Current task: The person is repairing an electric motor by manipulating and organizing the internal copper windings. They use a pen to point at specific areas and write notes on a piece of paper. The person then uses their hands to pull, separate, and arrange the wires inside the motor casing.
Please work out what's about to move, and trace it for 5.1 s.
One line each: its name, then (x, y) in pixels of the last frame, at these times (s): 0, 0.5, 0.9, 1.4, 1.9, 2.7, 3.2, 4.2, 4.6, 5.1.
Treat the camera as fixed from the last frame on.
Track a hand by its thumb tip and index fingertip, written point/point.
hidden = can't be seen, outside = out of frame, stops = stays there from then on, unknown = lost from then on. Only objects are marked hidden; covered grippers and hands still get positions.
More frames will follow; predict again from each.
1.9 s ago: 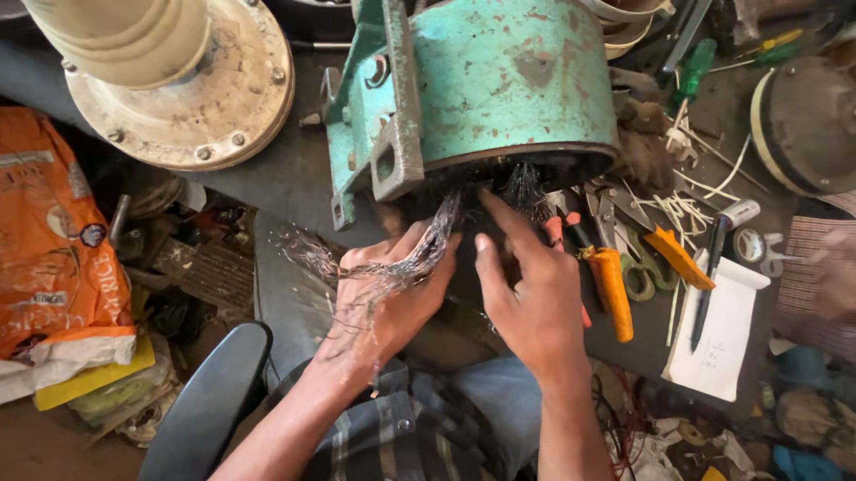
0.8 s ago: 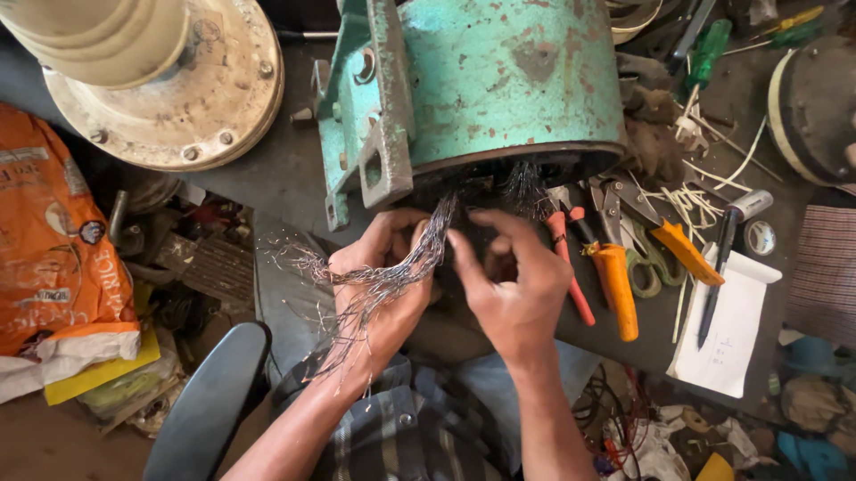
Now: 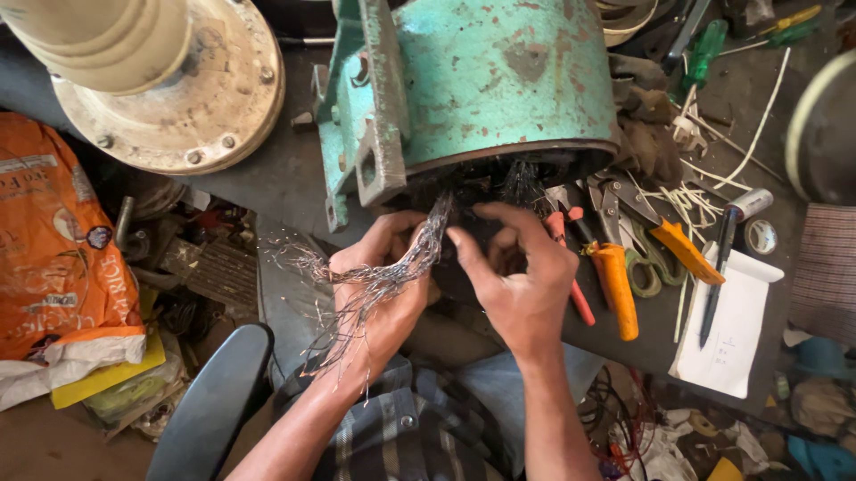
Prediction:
left hand: (430, 233)/(426, 223) (435, 240)/(428, 222) (436, 243)/(433, 220) (434, 236)/(436, 221) (445, 254)/(444, 229) (437, 228)/(435, 214) (432, 229)/(430, 219) (435, 234)/(435, 220) (438, 238)/(434, 217) (442, 240)/(439, 217)
right hand: (458, 235)/(480, 210) (453, 233)/(465, 204) (461, 233)/(473, 205) (476, 221)/(460, 205) (481, 174)/(467, 159) (479, 236)/(484, 221) (464, 233)/(486, 203) (485, 215)/(493, 202) (472, 230)/(486, 207) (473, 199)/(476, 197)

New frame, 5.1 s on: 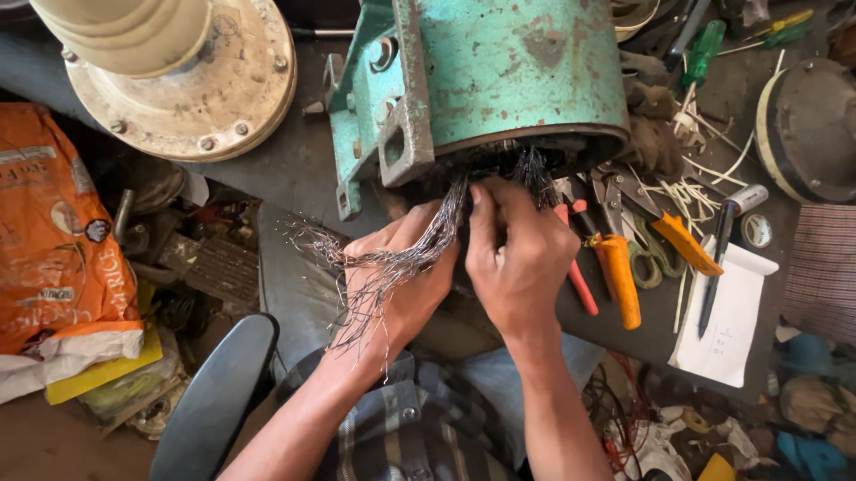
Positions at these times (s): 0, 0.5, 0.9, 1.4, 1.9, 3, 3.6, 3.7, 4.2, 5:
left hand: (448, 230)/(445, 206) (453, 222)/(450, 195) (439, 250)/(437, 211) (440, 268)/(449, 225) (448, 221)/(446, 199) (448, 222)/(440, 203) (445, 213)/(442, 197) (446, 214)/(442, 198) (439, 244)/(443, 215) (438, 265)/(442, 221)
right hand: (480, 189)/(483, 187) (467, 211)/(472, 187) (473, 179)/(473, 166) (518, 211)/(522, 200) (469, 210)/(472, 192) (482, 211)/(496, 195) (465, 217)/(483, 192) (466, 213)/(482, 188) (476, 194)/(481, 182) (499, 231)/(506, 221)

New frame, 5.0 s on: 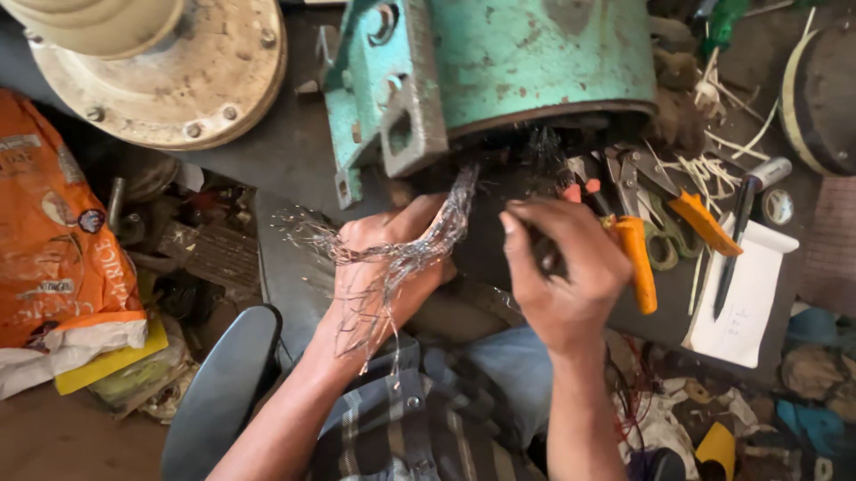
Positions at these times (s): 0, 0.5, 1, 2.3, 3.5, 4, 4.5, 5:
left hand: (447, 252)/(452, 206) (452, 205)/(457, 195) (450, 203)/(453, 194) (453, 211)/(452, 184) (462, 199)/(445, 205) (452, 202)/(445, 187) (450, 198)/(448, 187) (476, 213)/(461, 182)
right hand: (512, 217)/(521, 205) (504, 234)/(511, 218) (478, 225)/(490, 179) (492, 213)/(488, 167) (488, 228)/(497, 183) (495, 201)/(507, 185) (502, 185)/(509, 174) (511, 222)/(514, 207)

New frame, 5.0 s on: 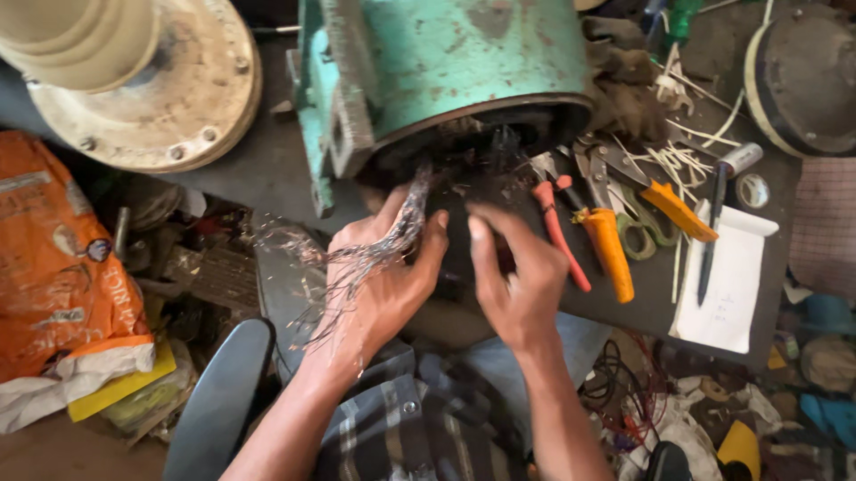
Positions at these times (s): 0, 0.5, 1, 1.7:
black pen: (710, 235) (710, 235) (732, 259) (836, 376)
left hand: (441, 216)/(426, 187) (456, 216)/(436, 159) (523, 304)/(534, 285) (689, 402)/(678, 355)
right hand: (476, 221)/(478, 207) (676, 288)/(670, 289) (724, 309)/(746, 295) (788, 394)/(770, 379)

